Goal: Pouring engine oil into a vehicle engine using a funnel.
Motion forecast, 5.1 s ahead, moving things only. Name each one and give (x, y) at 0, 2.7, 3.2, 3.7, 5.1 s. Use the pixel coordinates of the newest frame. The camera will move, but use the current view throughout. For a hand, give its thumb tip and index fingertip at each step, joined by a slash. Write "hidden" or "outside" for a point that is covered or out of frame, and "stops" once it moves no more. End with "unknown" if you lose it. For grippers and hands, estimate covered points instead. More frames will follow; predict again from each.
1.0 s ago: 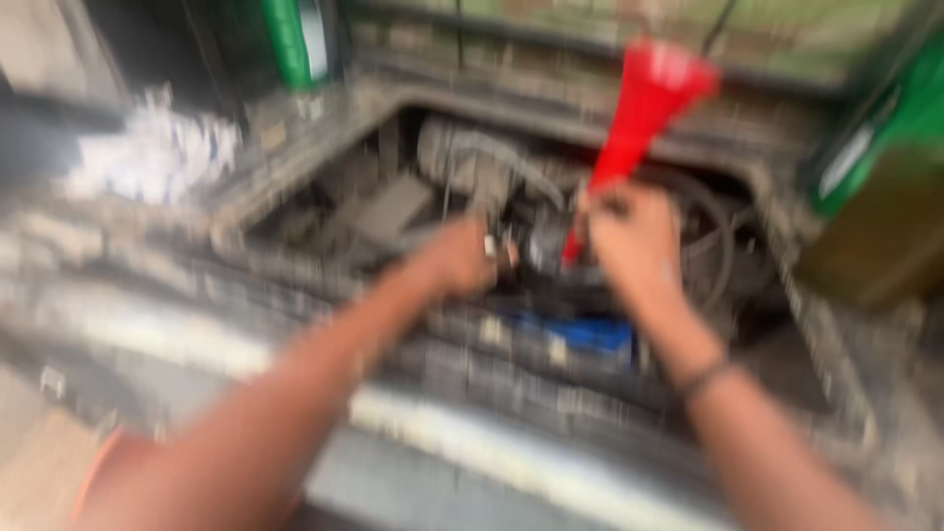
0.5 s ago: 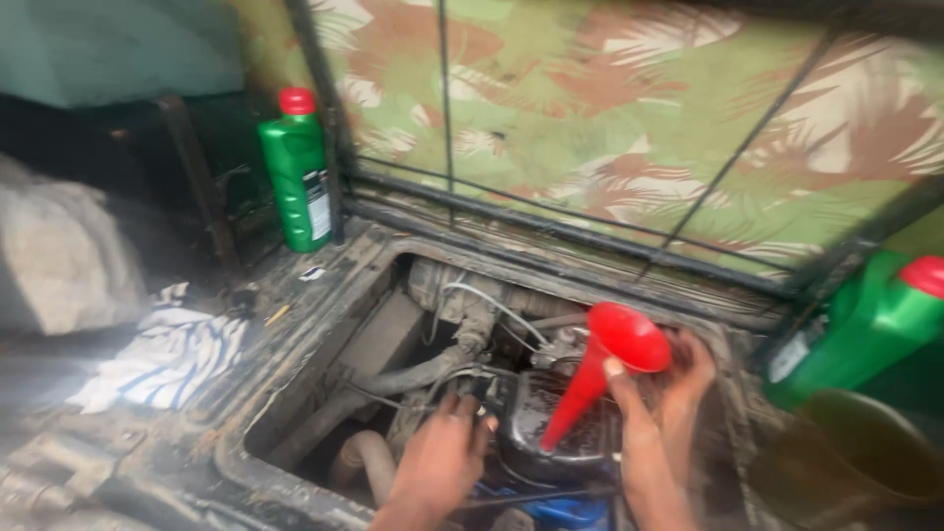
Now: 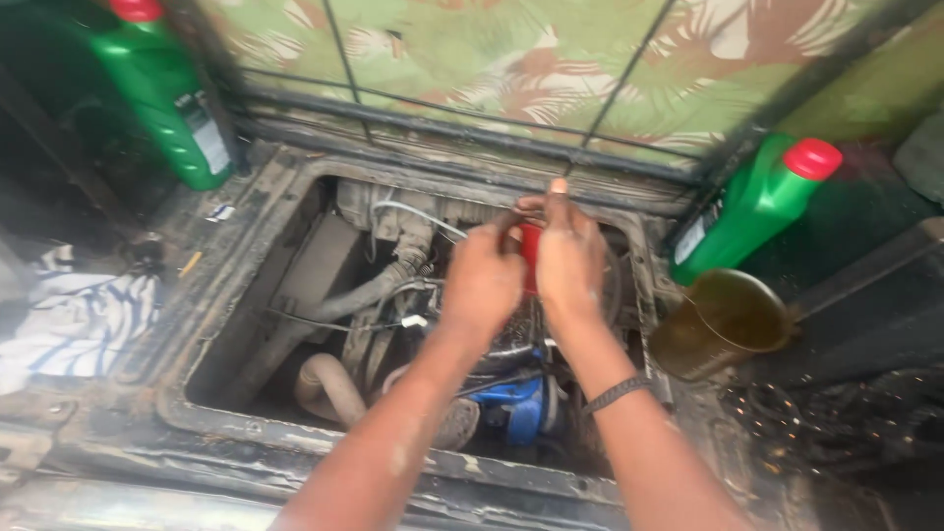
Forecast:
red plastic funnel: (529, 248) hidden hidden (535, 283) hidden
green engine oil bottle: (167, 100) (75, 20) (67, 33) outside (285, 96)
red bottle cap: (136, 7) outside outside outside outside
left hand: (512, 229)/(521, 212) (139, 85)/(36, 33) (158, 74)/(92, 46) (46, 35)/outside (401, 277)/(385, 205)

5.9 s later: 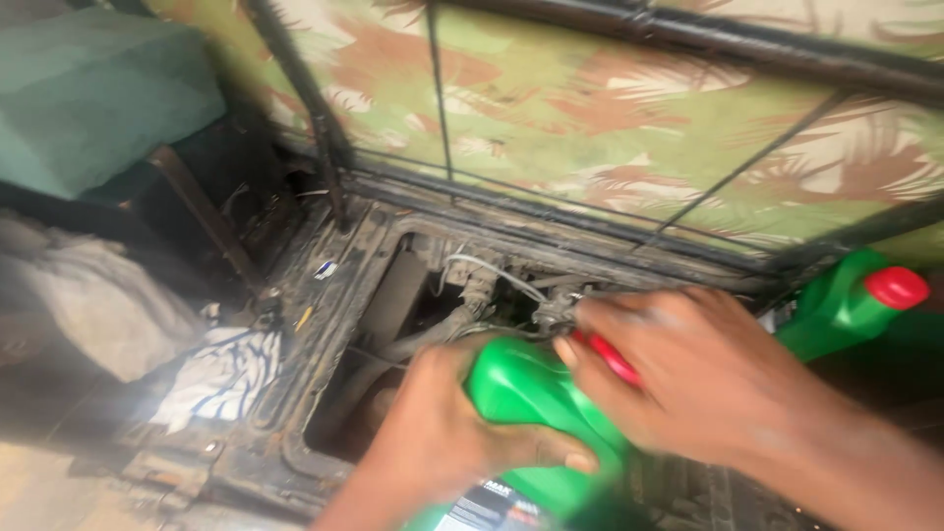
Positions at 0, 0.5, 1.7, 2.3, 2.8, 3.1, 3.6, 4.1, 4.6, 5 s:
green engine oil bottle: (528, 440) (515, 377) (487, 403) (479, 351) (468, 358) (486, 349) (499, 360) (464, 393) (469, 369) (451, 351)
red bottle cap: (612, 358) hidden (568, 296) (592, 215) (589, 281) (575, 260) (602, 368) (576, 328) (561, 293) (547, 288)
left hand: (583, 464)/(547, 393) (562, 348)/(549, 293) (544, 367)/(536, 316) (535, 336)/(514, 266) (530, 344)/(517, 305) (527, 349)/(515, 302) (495, 405)/(499, 359) (505, 384)/(508, 335) (501, 360)/(502, 306) (483, 346)/(482, 290)
right hand: (570, 352)/(603, 345) (586, 251)/(622, 270) (572, 283)/(595, 296) (556, 198)/(579, 222) (532, 273)/(608, 267) (543, 285)/(571, 258) (601, 391)/(558, 359) (596, 398)/(545, 316) (596, 386)/(539, 281) (550, 381)/(527, 273)

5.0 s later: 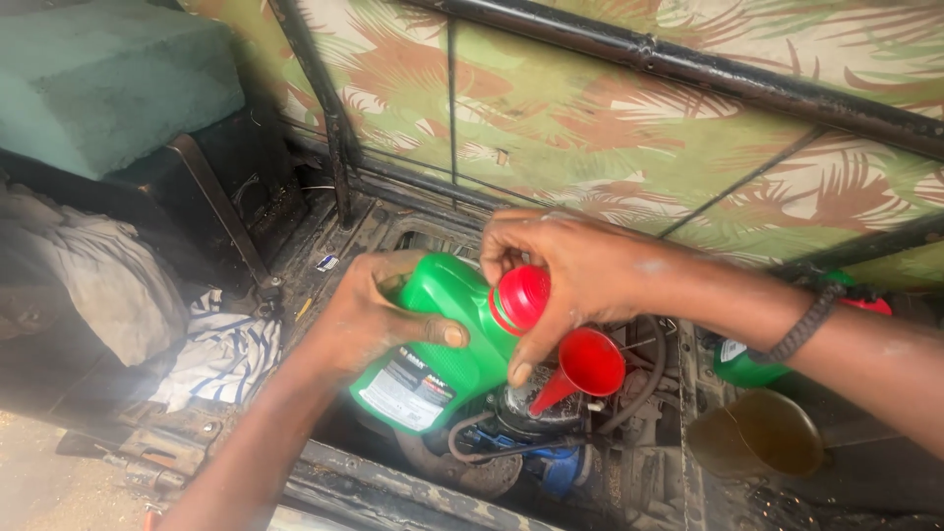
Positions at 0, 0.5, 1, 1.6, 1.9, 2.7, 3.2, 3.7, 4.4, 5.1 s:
green engine oil bottle: (434, 347) (442, 345) (428, 368) (434, 367) (401, 344) (406, 290) (433, 351) (441, 346) (447, 387) (449, 423)
red bottle cap: (522, 296) hidden hidden (387, 242) (419, 230) (353, 230) (391, 295) (395, 313) outside hidden
left hand: (463, 344)/(465, 294) (505, 326)/(463, 289) (447, 319)/(445, 281) (431, 343)/(450, 294) (443, 316)/(433, 284) (471, 316)/(360, 223) (468, 421)/(411, 252) (460, 425)/(403, 254) (473, 421)/(402, 321) (479, 446)/(413, 348)
right hand: (519, 378)/(506, 281) (484, 238)/(536, 268) (481, 225)/(510, 258) (480, 247)/(494, 271) (450, 243)/(505, 281) (427, 234)/(471, 245) (424, 307)/(469, 306) (465, 369)/(495, 334) (652, 517)/(644, 507) (716, 504)/(734, 495)

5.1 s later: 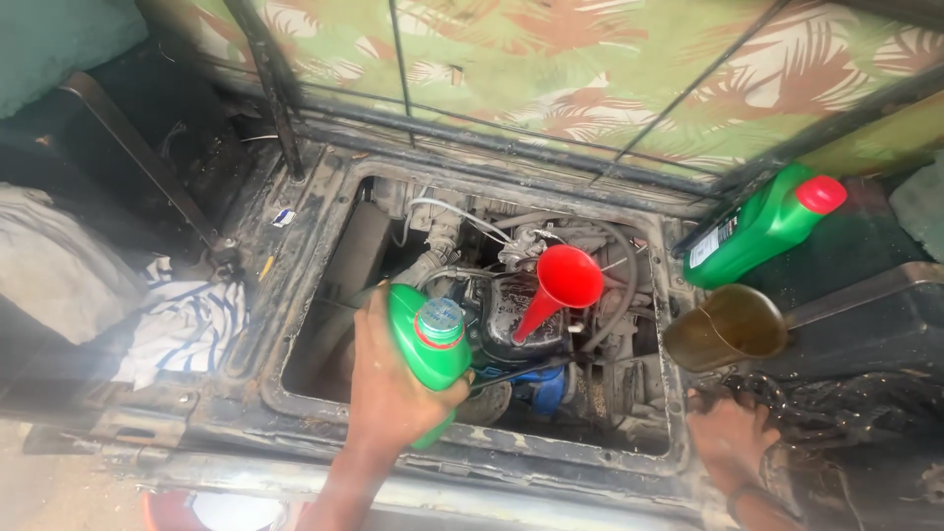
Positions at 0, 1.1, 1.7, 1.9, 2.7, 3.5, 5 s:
green engine oil bottle: (429, 354) (418, 342) (426, 340) (429, 343) (422, 349) (425, 328) (421, 313)
left hand: (463, 374)/(380, 283) (461, 358)/(375, 269) (458, 358)/(373, 261) (458, 360)/(376, 260) (465, 361)/(380, 260) (463, 350)/(374, 260) (447, 341)/(361, 268)
right hand: (693, 400)/(709, 390) (726, 414)/(750, 392) (456, 296)/(462, 273) (446, 277)/(451, 256) (444, 250)/(437, 232) (463, 257)/(454, 225) (365, 224)/(359, 227)

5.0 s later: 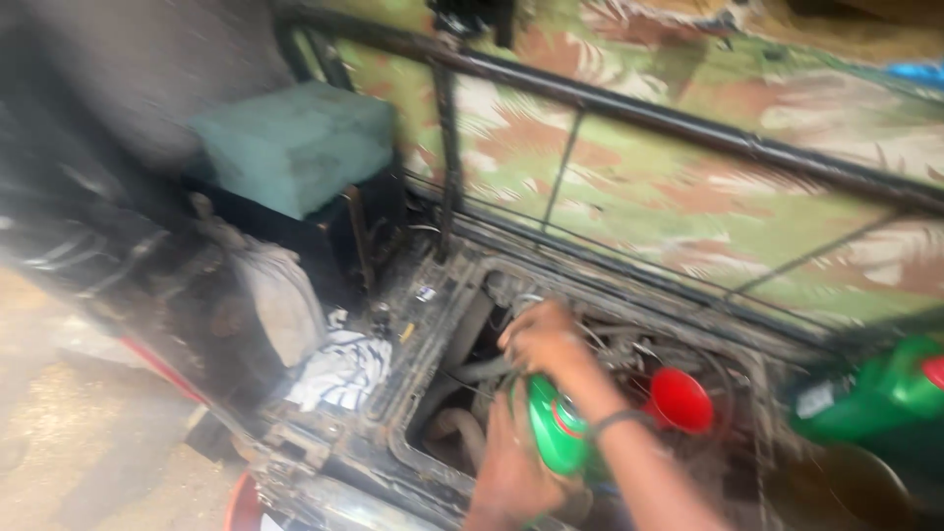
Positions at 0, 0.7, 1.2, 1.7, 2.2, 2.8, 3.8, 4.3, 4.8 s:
green engine oil bottle: (558, 431) (550, 434) (548, 442) (540, 486) (543, 484) (533, 496) (551, 508) (550, 515) outside
left hand: (574, 461)/(515, 380) (565, 468)/(511, 380) (569, 480)/(514, 374) (592, 468)/(560, 389) (586, 477)/(579, 407) (580, 492)/(579, 421) (603, 506)/(549, 400) (598, 500)/(539, 420) (610, 505)/(541, 425)
right hand: (511, 339)/(505, 340) (579, 427)/(566, 402) (573, 429)/(567, 408) (580, 438)/(573, 411) (570, 416)/(564, 409) (562, 450)/(575, 435) (599, 514)/(597, 505) (593, 434)/(597, 432) (580, 449)/(574, 433)

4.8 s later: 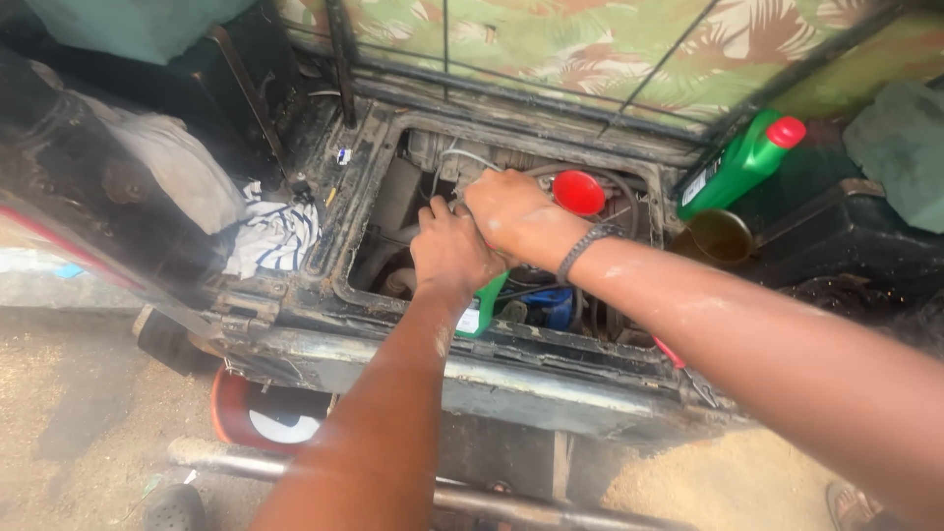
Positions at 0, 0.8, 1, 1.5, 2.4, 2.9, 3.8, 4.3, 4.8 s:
green engine oil bottle: (478, 299) (481, 295) (477, 296) (476, 296) (483, 295) (485, 299) (496, 296) (488, 310) (492, 285)
left hand: (520, 262)/(456, 217) (517, 273)/(462, 221) (513, 279)/(465, 210) (511, 286)/(462, 217) (516, 278)/(458, 226) (524, 279)/(464, 227) stops
right hand: (491, 226)/(485, 217) (532, 236)/(517, 224) (505, 226)/(495, 213) (542, 239)/(522, 258) (493, 225)/(505, 214) (500, 217)/(508, 218) (495, 222)/(506, 222) (501, 241)/(506, 237) (535, 212)/(526, 205)

